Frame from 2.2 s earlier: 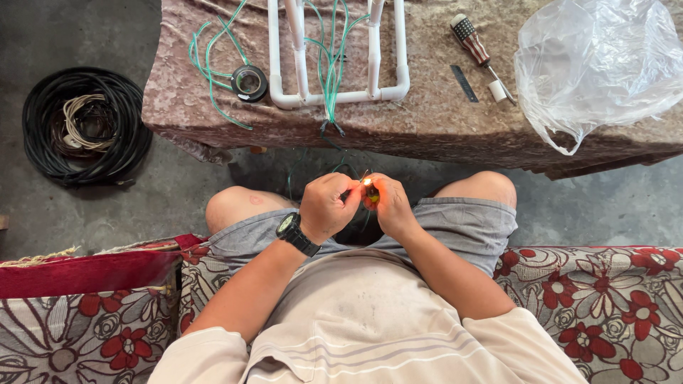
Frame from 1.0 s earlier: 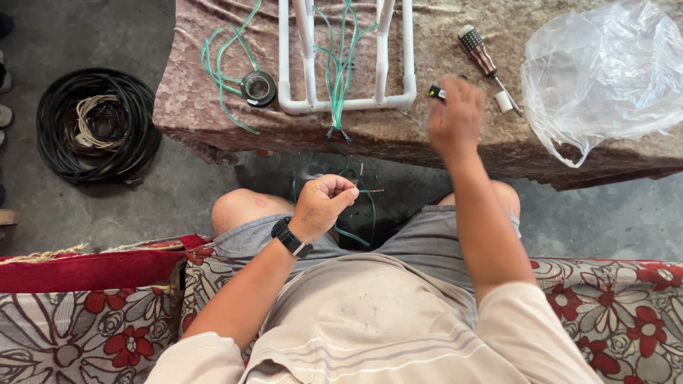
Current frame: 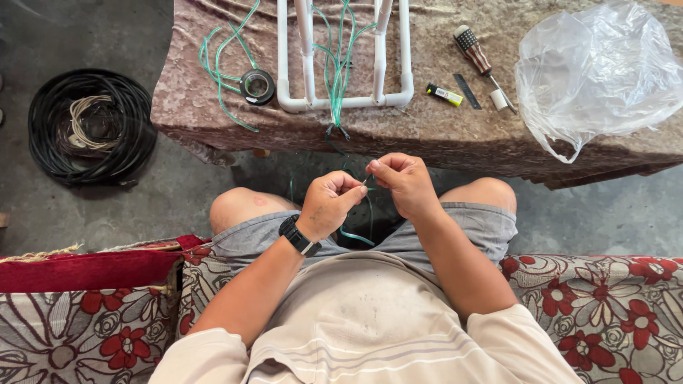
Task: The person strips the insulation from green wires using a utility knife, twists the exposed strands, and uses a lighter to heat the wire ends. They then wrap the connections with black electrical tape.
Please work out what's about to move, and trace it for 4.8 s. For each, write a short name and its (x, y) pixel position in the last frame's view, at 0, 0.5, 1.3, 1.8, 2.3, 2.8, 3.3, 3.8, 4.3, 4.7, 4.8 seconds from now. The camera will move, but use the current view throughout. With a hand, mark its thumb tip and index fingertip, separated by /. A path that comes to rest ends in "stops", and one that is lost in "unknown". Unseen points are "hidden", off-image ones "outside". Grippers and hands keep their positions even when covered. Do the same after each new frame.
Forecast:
green wire with stripped ends: (361, 189) (369, 201) (356, 194) (358, 198) (361, 199) (360, 200) (355, 196) (354, 186) (356, 178) (354, 173) (353, 172)
left hand: (364, 189)/(360, 192) (362, 200)/(359, 204) (349, 197)/(349, 196) (355, 201)/(354, 201) (355, 201)/(355, 201) (357, 202)/(355, 203) (349, 199)/(347, 199) (347, 190)/(348, 186) (350, 185)/(351, 174) (351, 178)/(352, 167) (351, 178)/(351, 167)
right hand: (374, 164)/(373, 169) (435, 127)/(433, 128) (364, 195)/(363, 186) (361, 188)/(360, 188) (384, 163)/(381, 164) (364, 188)/(365, 190) (423, 150)/(427, 161) (425, 148)/(431, 137) (512, 84)/(512, 74) (510, 85)/(507, 84) (519, 82)/(516, 80)

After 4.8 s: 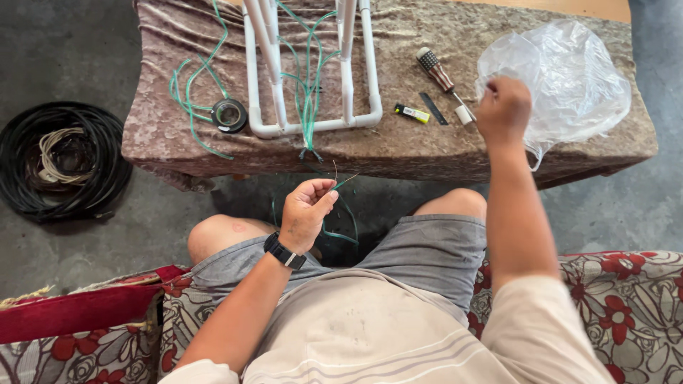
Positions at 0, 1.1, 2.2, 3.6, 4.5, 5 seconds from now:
green wire with stripped ends: (336, 188) (386, 168) hidden hidden (310, 203) (310, 203)
clear plastic bag: (558, 83) (575, 80) (568, 55) (406, 189) (406, 196) (392, 203)
short green wire piece: hidden (455, 50) (389, 99) stops
left hand: (334, 194)/(334, 183) (375, 168)/(373, 145) (408, 141)/(410, 122) (377, 193)/(386, 184) (370, 209)/(388, 193) (362, 204)/(371, 197)
right hand: (487, 91)/(485, 89) (438, 56)/(425, 56) (596, 54)/(594, 56) (381, 165)/(371, 160) (376, 172)/(368, 168) (368, 176)/(360, 172)

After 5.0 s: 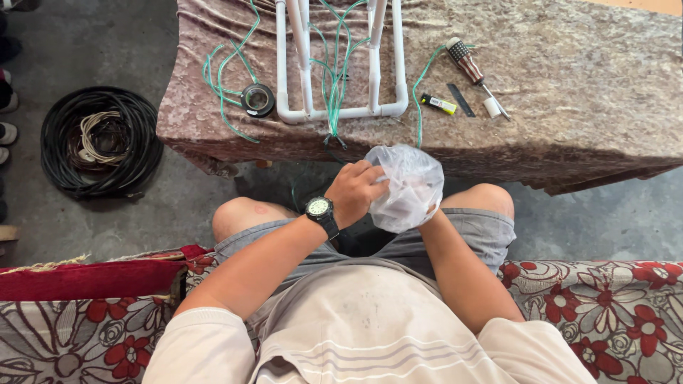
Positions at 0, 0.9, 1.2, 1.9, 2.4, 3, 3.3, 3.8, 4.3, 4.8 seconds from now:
clear plastic bag: (407, 188) (413, 201) (411, 198) (387, 182) (385, 194) (382, 189) (379, 195) (380, 198) (362, 178) (378, 188)
left hand: (377, 190)/(386, 184) (383, 189)/(399, 181) (383, 187)/(383, 154) (338, 159)/(342, 159) (343, 169)/(346, 163) (349, 163)/(349, 156) (356, 167)/(353, 167) (361, 174)/(362, 171) (311, 150)/(325, 151) (376, 193)/(376, 168)
right hand: (385, 165)/(377, 161) (388, 174)/(382, 170) (389, 171)/(383, 167) (380, 169)/(375, 164) (371, 179)/(366, 173) (376, 178)/(372, 172) (373, 183)/(369, 177) (378, 179)/(375, 173) (405, 157)/(388, 153) (371, 192)/(365, 180)

